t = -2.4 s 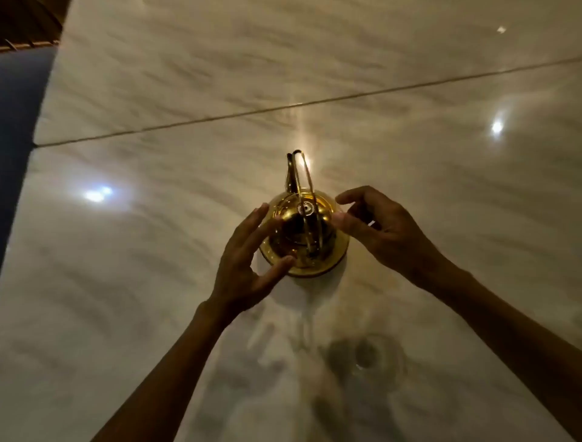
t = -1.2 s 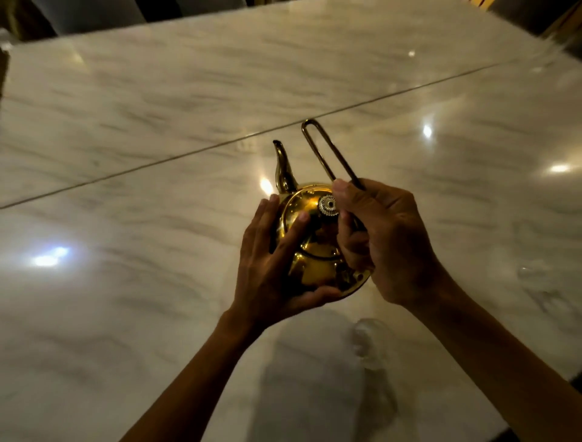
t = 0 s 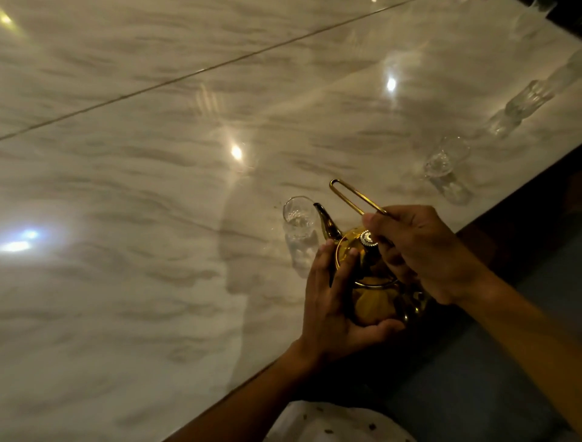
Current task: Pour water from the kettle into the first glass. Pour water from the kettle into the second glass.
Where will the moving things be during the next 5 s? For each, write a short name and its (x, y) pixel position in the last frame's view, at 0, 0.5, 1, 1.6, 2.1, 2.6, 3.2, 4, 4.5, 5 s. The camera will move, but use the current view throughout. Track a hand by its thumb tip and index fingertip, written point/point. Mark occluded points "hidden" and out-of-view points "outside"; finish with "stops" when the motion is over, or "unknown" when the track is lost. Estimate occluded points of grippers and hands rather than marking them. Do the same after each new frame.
golden kettle: (373, 278) (375, 277) (373, 276) (373, 274) (372, 273) (369, 275) (353, 279) (403, 241) (539, 181) outside
left hand: (396, 319)/(352, 246) (393, 311)/(344, 243) (394, 306)/(343, 239) (389, 295)/(340, 236) (389, 294)/(340, 237) (381, 298)/(337, 239) (367, 306)/(332, 240) (418, 284)/(390, 218) (545, 219)/(510, 153) outside/(538, 143)
right hand: (363, 211)/(382, 242) (340, 204)/(351, 226) (331, 199)/(340, 218) (324, 194)/(330, 211) (320, 197)/(324, 213) (320, 199)/(324, 215) (327, 208)/(336, 226) (409, 191)/(421, 207) (550, 128)/(574, 140) (555, 109)/(571, 116)

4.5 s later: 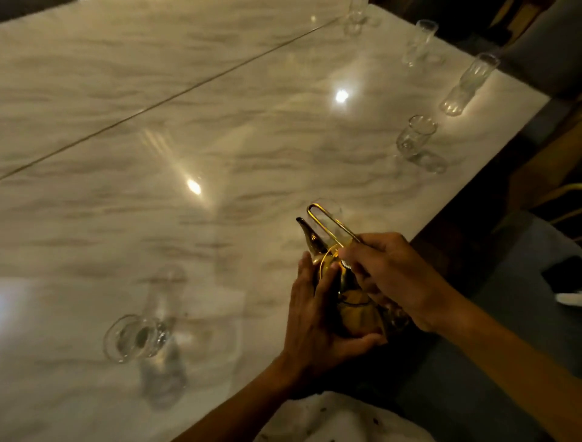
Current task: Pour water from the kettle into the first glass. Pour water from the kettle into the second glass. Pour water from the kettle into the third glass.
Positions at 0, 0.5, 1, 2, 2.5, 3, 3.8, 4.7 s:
golden kettle: (356, 297) (419, 255) (418, 243) (415, 240) (412, 240) (410, 252) (394, 255) (521, 123)
left hand: (383, 331)/(333, 252) (438, 284)/(377, 225) (442, 267)/(383, 213) (436, 261)/(377, 208) (430, 264)/(373, 212) (430, 276)/(377, 218) (419, 294)/(377, 227) (535, 156)/(489, 109)
right hand: (341, 242)/(356, 268) (372, 196)/(385, 208) (359, 189)/(367, 192) (349, 182)/(360, 186) (348, 185)/(358, 188) (358, 194)/(365, 204) (378, 203)/(398, 222) (506, 82)/(533, 85)

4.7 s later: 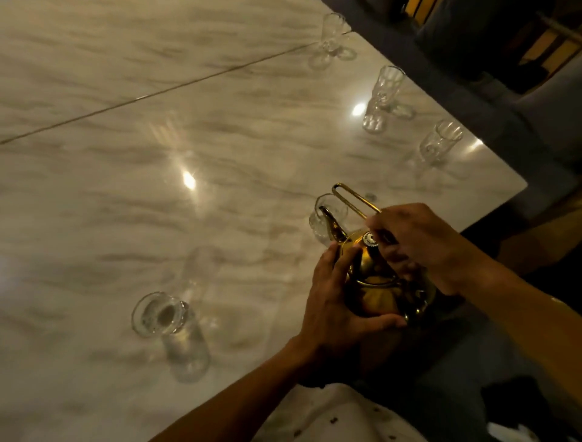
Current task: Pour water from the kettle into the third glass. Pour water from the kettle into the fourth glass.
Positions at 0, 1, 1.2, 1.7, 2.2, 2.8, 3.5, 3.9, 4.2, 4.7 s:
golden kettle: (377, 278) (418, 241) (417, 236) (414, 233) (415, 235) (412, 249) (394, 255) (441, 213) (511, 168) (573, 131)
left hand: (402, 319)/(359, 237) (431, 262)/(388, 210) (429, 256)/(388, 205) (429, 253)/(386, 202) (431, 256)/(387, 206) (430, 272)/(381, 218) (418, 294)/(380, 229) (456, 254)/(422, 191) (520, 203)/(480, 149) outside/(538, 113)
right hand: (364, 218)/(380, 242) (359, 183)/(366, 185) (355, 178)/(364, 179) (353, 178)/(362, 179) (351, 179)/(359, 188) (363, 186)/(369, 196) (378, 202)/(400, 219) (436, 158)/(456, 176) (502, 123)/(527, 132) (539, 87)/(560, 92)

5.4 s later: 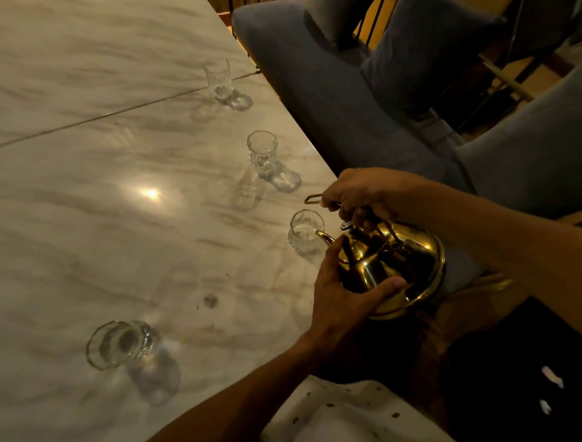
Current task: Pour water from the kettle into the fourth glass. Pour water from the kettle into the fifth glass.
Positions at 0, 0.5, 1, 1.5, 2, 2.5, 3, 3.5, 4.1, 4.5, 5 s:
golden kettle: (387, 264) (387, 261) (385, 258) (389, 260) (387, 269) (374, 283) (390, 244) (433, 160) (396, 117) (362, 102) (341, 78)
left hand: (403, 286)/(355, 230) (403, 279)/(353, 225) (400, 275)/(349, 223) (404, 278)/(356, 226) (401, 290)/(356, 234) (394, 313)/(352, 248) (413, 281)/(368, 218) (453, 178)/(399, 145) (412, 129)/(356, 111) (378, 108)/(331, 95) (354, 76)/(304, 87)
right hand: (325, 205)/(331, 213) (318, 197)/(324, 209) (317, 193)/(325, 206) (322, 195)/(330, 208) (328, 204)/(335, 212) (344, 219)/(360, 237) (370, 189)/(393, 208) (406, 120)/(431, 126) (353, 88)/(363, 95) (303, 84)/(315, 84) (284, 85)/(297, 80)

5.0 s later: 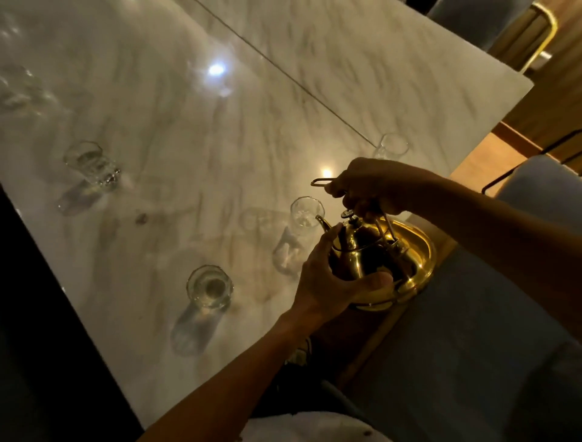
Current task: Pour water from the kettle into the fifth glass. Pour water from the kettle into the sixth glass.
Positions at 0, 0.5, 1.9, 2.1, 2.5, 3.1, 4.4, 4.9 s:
golden kettle: (380, 260) (388, 249) (391, 241) (391, 242) (390, 248) (379, 261) (505, 136) (501, 127)
left hand: (389, 278)/(351, 219) (390, 263)/(360, 216) (395, 252)/(358, 211) (396, 254)/(357, 211) (398, 261)/(359, 212) (395, 292)/(354, 228) (515, 146)/(481, 116) (514, 131)/(462, 117)
right hand: (328, 191)/(333, 199) (324, 184)/(333, 188) (323, 179)/(330, 182) (324, 180)/(331, 183) (327, 182)/(335, 188) (347, 203)/(361, 216) (456, 102)/(460, 109) (438, 95)/(447, 99)

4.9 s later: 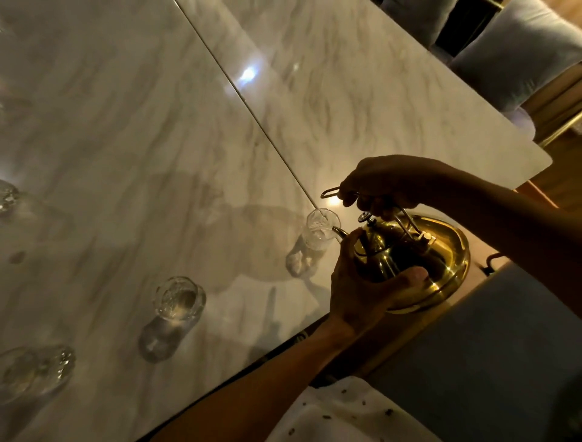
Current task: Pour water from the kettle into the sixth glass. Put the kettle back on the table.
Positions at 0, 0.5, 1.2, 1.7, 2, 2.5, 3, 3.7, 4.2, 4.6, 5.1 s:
golden kettle: (409, 261) (411, 255) (413, 252) (415, 253) (416, 252) (413, 268) (396, 282) (373, 230) (291, 157) (260, 159) (253, 162)
left hand: (420, 275)/(376, 227) (419, 268)/(373, 225) (416, 262)/(375, 221) (427, 264)/(379, 219) (428, 264)/(377, 219) (428, 284)/(390, 230) (420, 307)/(374, 244) (386, 265)/(342, 197) (303, 182)/(264, 128) (275, 185)/(244, 142) (270, 190)/(239, 150)
right hand: (342, 196)/(347, 207) (339, 191)/(345, 200) (337, 187)/(342, 197) (339, 190)/(344, 200) (339, 190)/(344, 199) (352, 203)/(359, 212) (369, 221)/(377, 236) (362, 167)/(376, 186) (272, 96)/(281, 111) (252, 124)/(261, 127) (248, 134)/(255, 137)

